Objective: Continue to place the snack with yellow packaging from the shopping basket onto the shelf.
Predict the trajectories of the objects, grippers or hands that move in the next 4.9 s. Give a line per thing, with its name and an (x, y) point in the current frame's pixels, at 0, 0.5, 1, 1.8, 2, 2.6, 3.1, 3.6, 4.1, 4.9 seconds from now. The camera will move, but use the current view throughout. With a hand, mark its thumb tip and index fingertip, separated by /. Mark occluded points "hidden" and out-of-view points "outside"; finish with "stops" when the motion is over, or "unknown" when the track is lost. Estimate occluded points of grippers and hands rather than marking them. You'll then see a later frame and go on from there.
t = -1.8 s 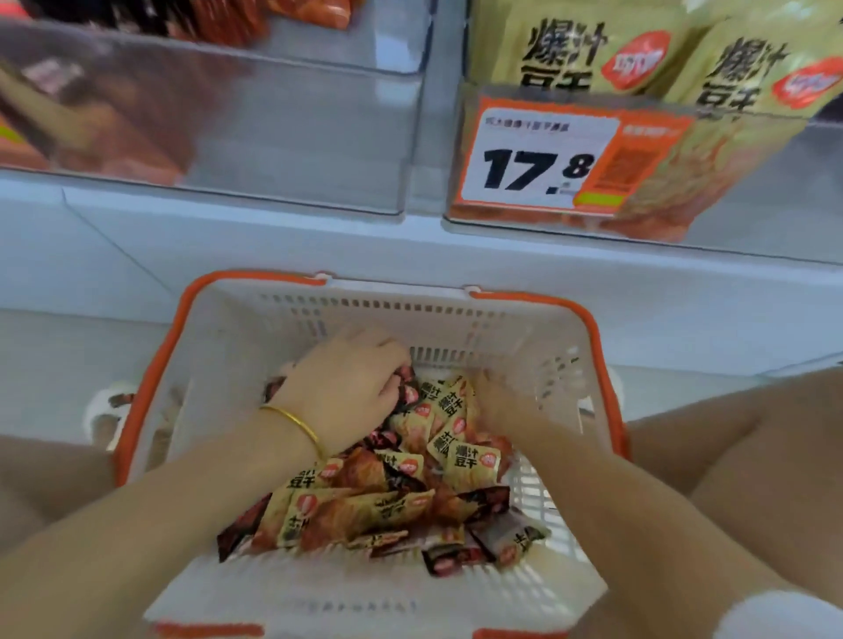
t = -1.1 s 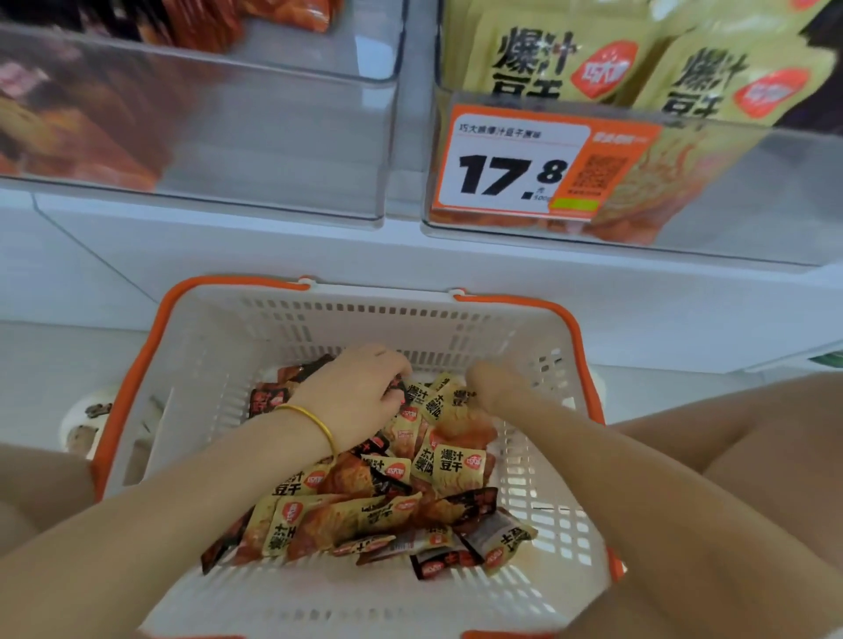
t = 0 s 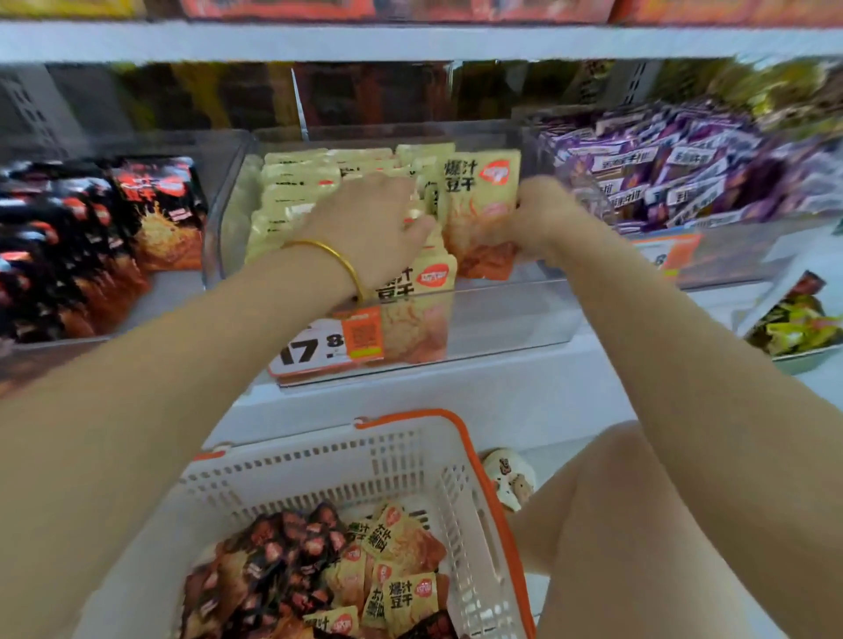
yellow snack packet: (478, 213) (451, 224) (453, 224) (453, 224) (453, 224) (453, 224) hidden hidden hidden hidden
yellow snack packet: (414, 599) (414, 599) (414, 599) (406, 607) (377, 559) (520, 285) (464, 230) (453, 229) stops
left hand: (427, 212)/(405, 197) (435, 226)/(415, 195) (437, 248)/(432, 215) (307, 521)/(316, 510) (325, 523)/(329, 500) (453, 289)/(438, 244) (438, 229)/(421, 206) (439, 230)/(426, 201) (361, 465)/(374, 453) (310, 513)/(326, 499)
right hand: (476, 246)/(488, 228) (455, 257)/(460, 248) (487, 220)/(516, 195) (422, 580)/(419, 582) (394, 535)/(394, 532) (509, 291)/(514, 266) (468, 239)/(480, 236) (459, 254)/(476, 251) (413, 451)/(426, 449) (407, 554)/(410, 538)

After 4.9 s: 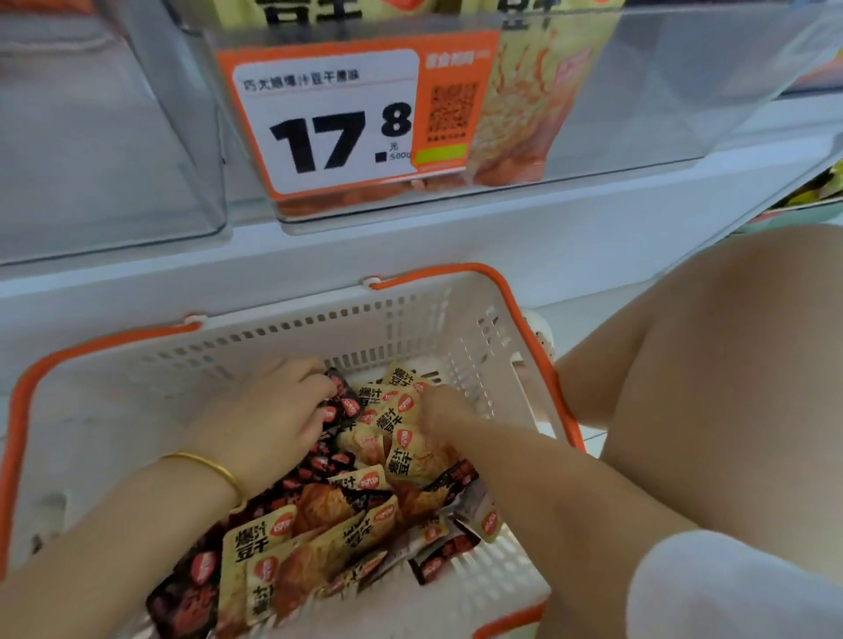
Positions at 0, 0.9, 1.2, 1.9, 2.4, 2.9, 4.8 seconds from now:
yellow snack packet: (408, 395) outside outside outside outside hidden hidden
yellow snack packet: (419, 455) (419, 455) (419, 455) (419, 455) (419, 455) (407, 448) outside
left hand: (338, 394)/(351, 374) outside outside outside (418, 350)/(429, 334) (350, 395)/(362, 390) outside
right hand: (429, 416)/(427, 400) outside outside outside (444, 308)/(453, 305) (422, 448)/(419, 413) outside

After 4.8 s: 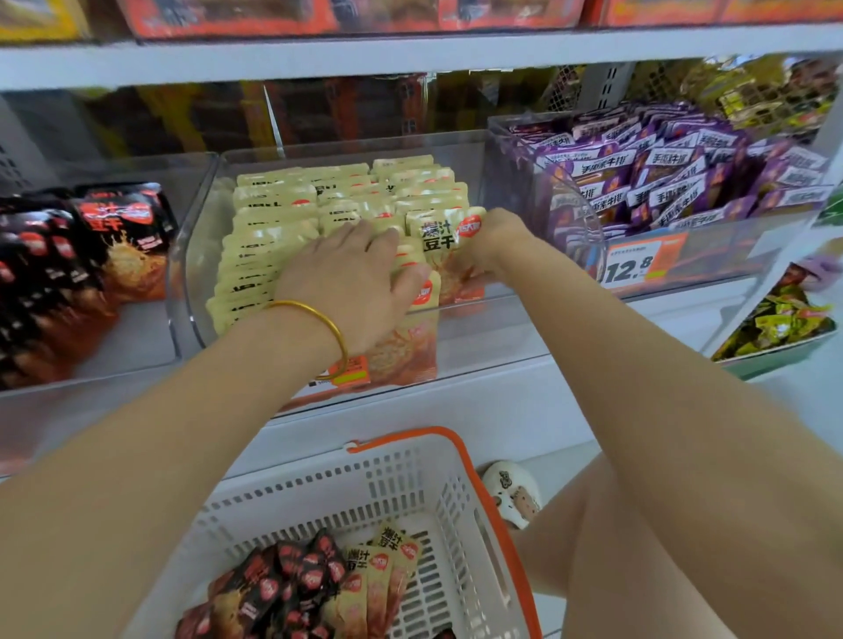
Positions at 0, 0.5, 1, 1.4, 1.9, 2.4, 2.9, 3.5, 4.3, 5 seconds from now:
yellow snack packet: (400, 560) (400, 560) (400, 560) (382, 567) (375, 564) (386, 459) (463, 242) (446, 250) hidden hidden
left hand: (423, 261)/(396, 221) (424, 258)/(396, 221) (323, 534)/(326, 526) (292, 537)/(302, 529) (307, 536)/(316, 515) (379, 407)/(365, 390) (413, 246)/(401, 226) (419, 245)/(406, 218) (279, 546)/(284, 544) (268, 549)/(281, 536)
right hand: (449, 267)/(459, 255) (447, 265)/(471, 240) (371, 515)/(381, 506) (388, 591)/(380, 548) (380, 517)/(380, 525) (392, 460)/(371, 412) (458, 243)/(474, 216) (443, 272)/(478, 234) (374, 553)/(381, 542) (389, 608)/(381, 541)

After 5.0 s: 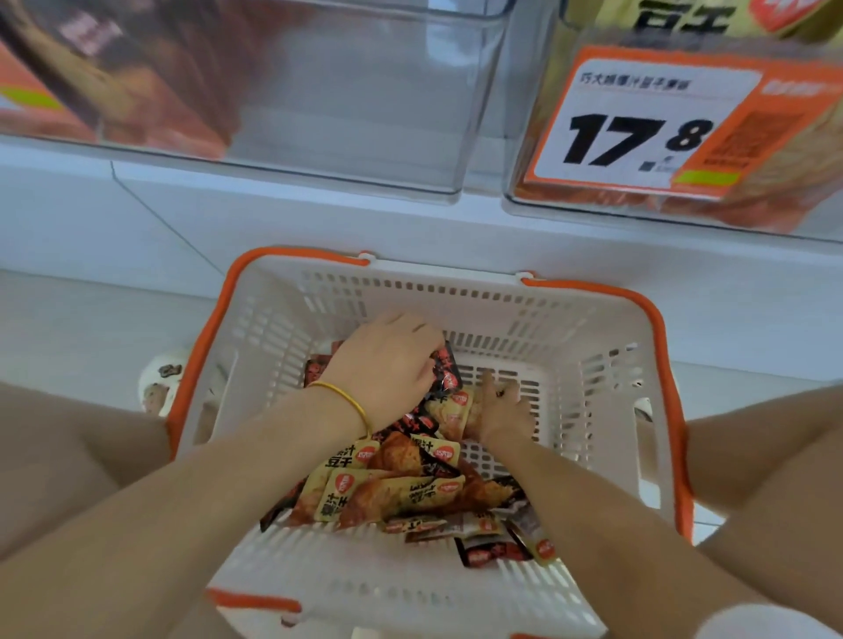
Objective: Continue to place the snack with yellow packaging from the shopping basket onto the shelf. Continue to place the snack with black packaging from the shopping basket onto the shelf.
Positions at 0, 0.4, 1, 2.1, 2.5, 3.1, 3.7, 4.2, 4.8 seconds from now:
yellow snack packet: (476, 411) (513, 399) outside outside outside hidden hidden hidden hidden
black snack packet: (482, 493) (482, 493) (482, 493) (482, 493) (482, 493) (492, 486) (388, 306) outside outside
left hand: (431, 349)/(440, 340) (464, 362)/(467, 343) outside outside (826, 255)/(805, 226) (432, 369)/(440, 364) (345, 291)/(297, 306) outside outside
right hand: (486, 429)/(492, 373) (529, 381)/(514, 351) outside outside outside (524, 469)/(515, 467) (406, 257)/(417, 216) outside outside

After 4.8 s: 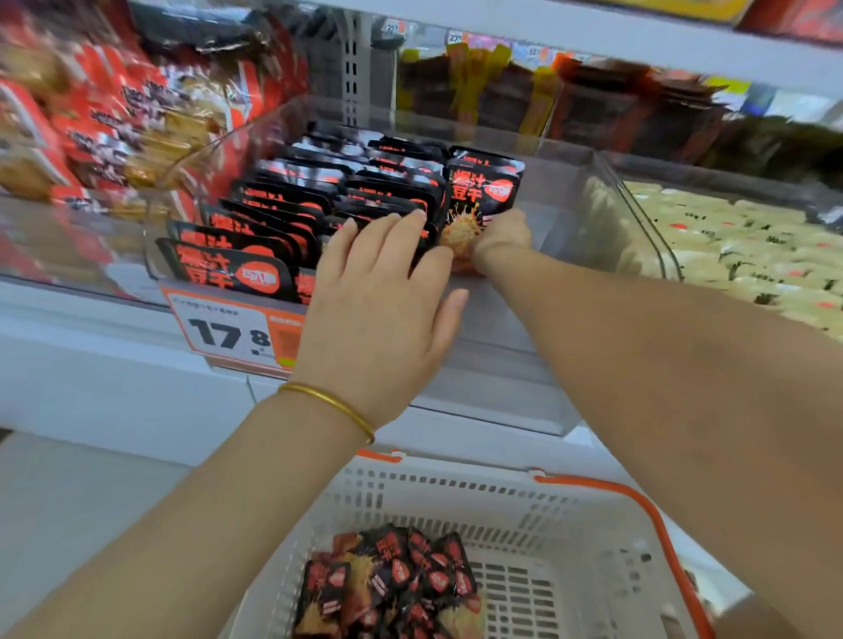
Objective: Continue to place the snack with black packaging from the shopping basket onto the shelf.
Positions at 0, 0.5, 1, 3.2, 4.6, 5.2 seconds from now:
black snack packet: (474, 211) (511, 254) hidden hidden hidden hidden
black snack packet: hidden outside outside (477, 224) (481, 250) hidden
black snack packet: hidden hidden hidden hidden (448, 531) (502, 210)
left hand: (449, 291)/(428, 267) (459, 448)/(455, 426) (430, 553)/(421, 532) (447, 307)/(430, 268) (429, 506)/(411, 468) (449, 309)/(431, 276)
right hand: (461, 263)/(487, 237) (500, 361)/(511, 348) outside/(441, 633) (484, 229)/(521, 204) (468, 478)/(472, 477) (532, 198)/(534, 185)

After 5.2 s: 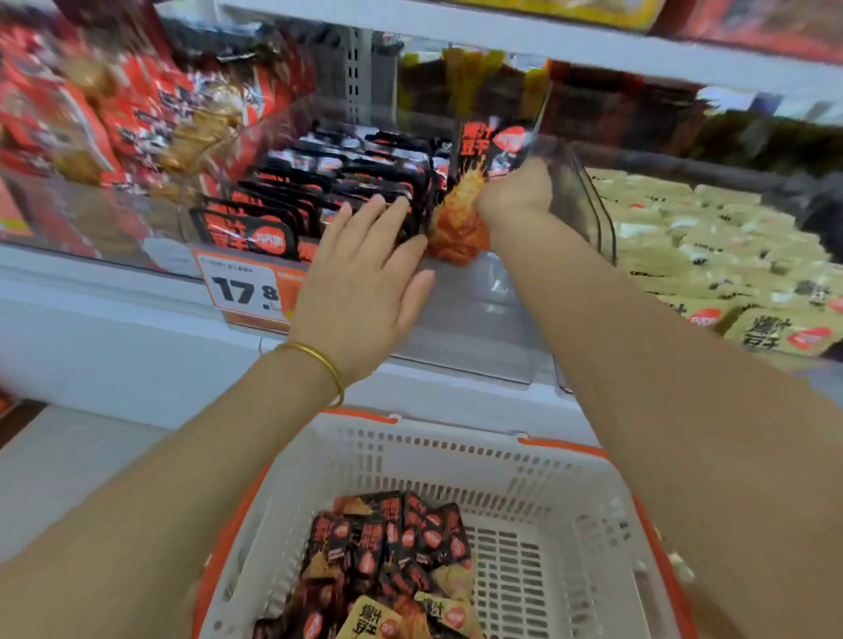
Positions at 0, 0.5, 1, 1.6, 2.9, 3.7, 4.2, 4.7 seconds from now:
black snack packet: (477, 191) (459, 210) (453, 220) (453, 220) (453, 220) hidden hidden hidden
black snack packet: (369, 511) (369, 511) (369, 511) (367, 510) (447, 437) (457, 213) (452, 221) (452, 221)
left hand: (423, 267)/(412, 244) (423, 263)/(412, 250) (406, 351)/(407, 323) (324, 546)/(345, 508) (463, 358)/(459, 327) (416, 265)/(404, 231) (418, 297)/(415, 264) (347, 469)/(351, 435)
right hand: (501, 181)/(505, 170) (457, 228)/(483, 216) (455, 206)/(475, 184) (438, 523)/(438, 521) (465, 454)/(462, 437) (463, 230)/(478, 222) (476, 213)/(486, 183) (387, 542)/(390, 518)

